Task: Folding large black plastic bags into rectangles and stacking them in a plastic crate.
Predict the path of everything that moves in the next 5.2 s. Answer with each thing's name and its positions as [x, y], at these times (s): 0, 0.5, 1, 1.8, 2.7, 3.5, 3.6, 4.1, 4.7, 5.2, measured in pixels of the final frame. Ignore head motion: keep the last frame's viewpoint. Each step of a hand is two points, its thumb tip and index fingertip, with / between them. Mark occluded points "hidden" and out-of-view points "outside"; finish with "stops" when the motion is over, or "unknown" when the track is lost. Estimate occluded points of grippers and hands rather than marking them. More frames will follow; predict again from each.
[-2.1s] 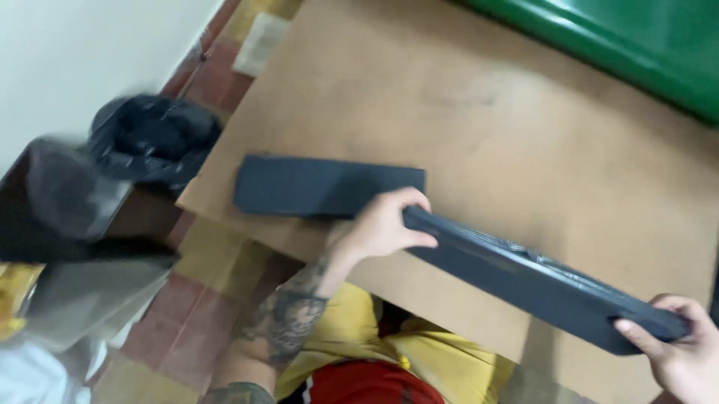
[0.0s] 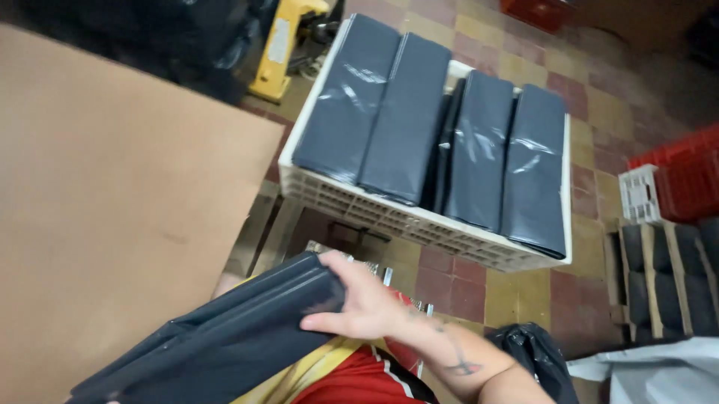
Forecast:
folded black plastic bag bundle: [213, 337] [549, 129] [529, 118] [515, 121] [492, 146] stops
left hand: [109, 383]/[106, 357] [427, 222]/[418, 190] [511, 177]/[472, 167] [538, 207]/[529, 151] [375, 296]/[372, 281] [335, 316]/[334, 303] [324, 318]/[322, 306] [305, 313]/[304, 306] [303, 322]/[302, 316] [104, 394]/[90, 389]

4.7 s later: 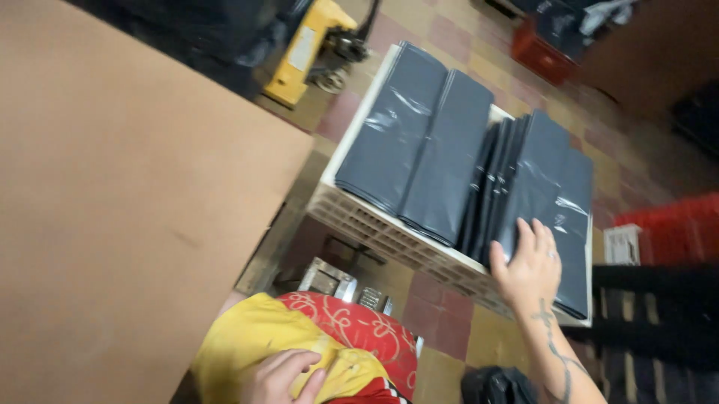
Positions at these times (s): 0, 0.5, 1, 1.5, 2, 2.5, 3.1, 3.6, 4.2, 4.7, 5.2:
left hand: [320, 368]/[318, 359] outside outside unknown
right hand: [499, 246]/[523, 222] [360, 270]/[360, 261] outside outside outside outside outside outside [79, 392]/[49, 378] outside outside

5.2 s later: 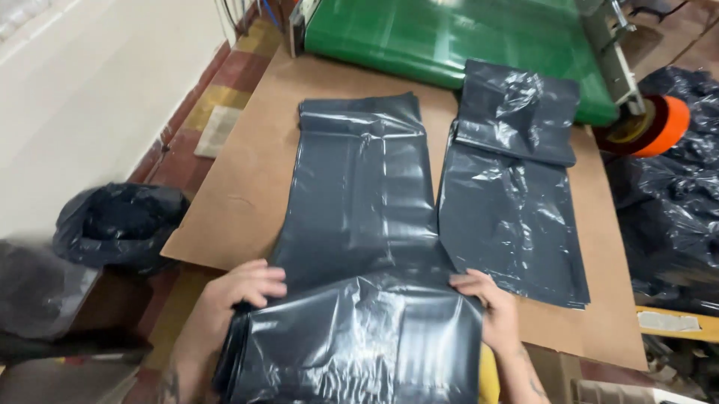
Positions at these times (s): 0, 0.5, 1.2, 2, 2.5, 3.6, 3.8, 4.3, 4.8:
large black plastic bag stack: [359, 258] [359, 230] [357, 221] [359, 217] [357, 218] [360, 210] [357, 222] [359, 236] [360, 234]
left hand: [257, 303]/[261, 311] [286, 184]/[284, 194] [311, 174]/[298, 175] [293, 197]/[301, 194] [294, 196]/[303, 208] [316, 243]/[314, 233] [293, 253]/[297, 242] [285, 210]/[280, 204] [289, 210]/[286, 209]
right hand: [458, 301]/[458, 294] [423, 208]/[423, 213] [397, 182]/[405, 178] [419, 217]/[415, 216] [432, 222]/[415, 218] [411, 263]/[406, 245] [422, 270]/[422, 254] [425, 223]/[439, 215] [328, 240]/[337, 212]

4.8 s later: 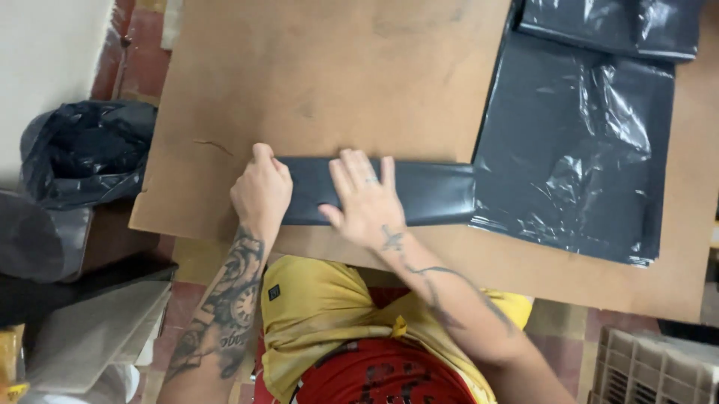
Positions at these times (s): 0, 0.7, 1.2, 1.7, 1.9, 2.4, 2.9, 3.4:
large black plastic bag stack: [371, 192] [300, 182] [266, 171] stops
large black plastic bag stack: [582, 118] [582, 118] [598, 116] [567, 171] [541, 206] [595, 324] [487, 212] [494, 193]
left hand: [273, 164]/[269, 161] [248, 163]/[244, 154] [486, 203]/[503, 186] [448, 242]/[479, 225] [438, 255]/[458, 252] outside [442, 123]/[436, 119] [468, 116]/[461, 99]
right hand: [328, 206]/[338, 164] [464, 267]/[479, 249] [487, 304]/[496, 294] [521, 275]/[541, 259] [574, 285]/[623, 274] outside [573, 192]/[586, 194] [596, 165]/[607, 154]

